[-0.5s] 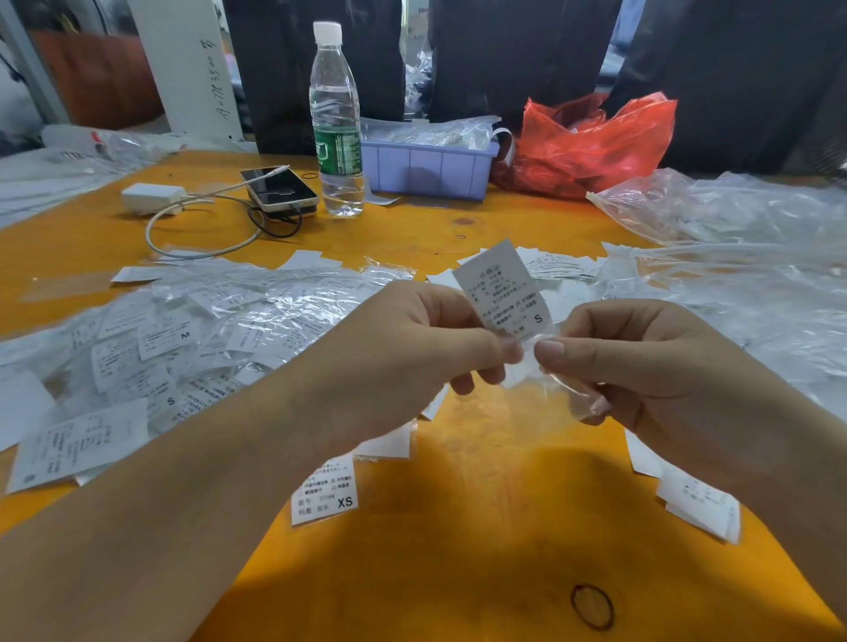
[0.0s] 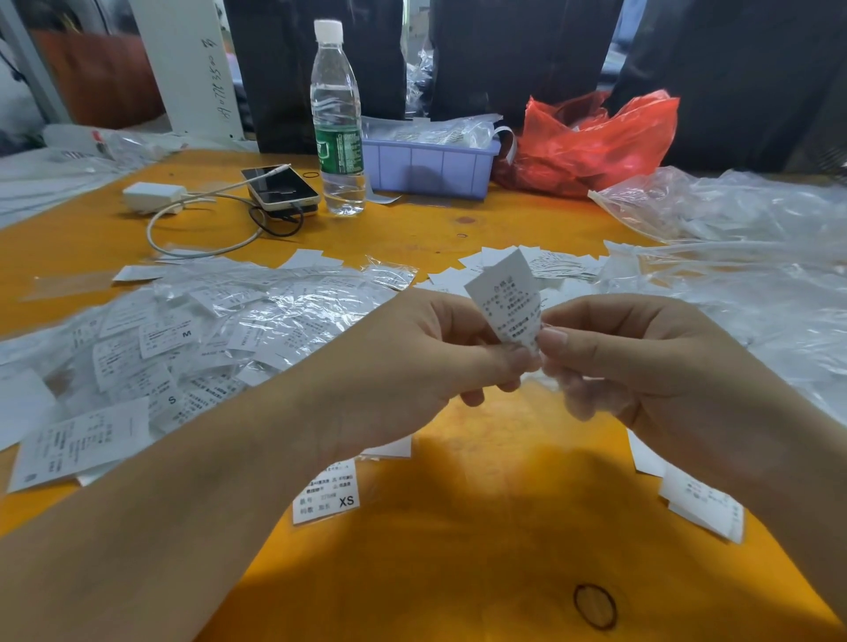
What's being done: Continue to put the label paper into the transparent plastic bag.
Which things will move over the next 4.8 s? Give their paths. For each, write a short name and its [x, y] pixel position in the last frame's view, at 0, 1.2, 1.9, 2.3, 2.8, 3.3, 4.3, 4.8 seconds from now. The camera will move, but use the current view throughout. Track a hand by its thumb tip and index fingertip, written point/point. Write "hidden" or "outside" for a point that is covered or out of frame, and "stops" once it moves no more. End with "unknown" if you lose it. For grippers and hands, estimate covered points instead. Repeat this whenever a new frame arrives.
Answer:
white size S paper label: [507, 300] [491, 332] [487, 341] [502, 325] [537, 314] [545, 305] [537, 351] [506, 360]
small transparent plastic bag: [569, 381] [564, 379] [549, 406] [543, 409] [547, 413] [546, 386] [536, 356] [510, 359]
left hand: [542, 359]/[555, 360] [509, 350]/[521, 342] [527, 369]/[524, 354] [521, 359]/[522, 343] [538, 370]/[519, 374] [541, 379]/[529, 390] [532, 367]/[525, 389] [523, 331]/[521, 365]
right hand: [556, 352]/[513, 348] [557, 356]/[514, 333] [545, 365]/[515, 373] [540, 360]/[523, 372] [547, 348]/[550, 376] [524, 359]/[547, 366] [569, 348]/[554, 371] [529, 357]/[533, 361]

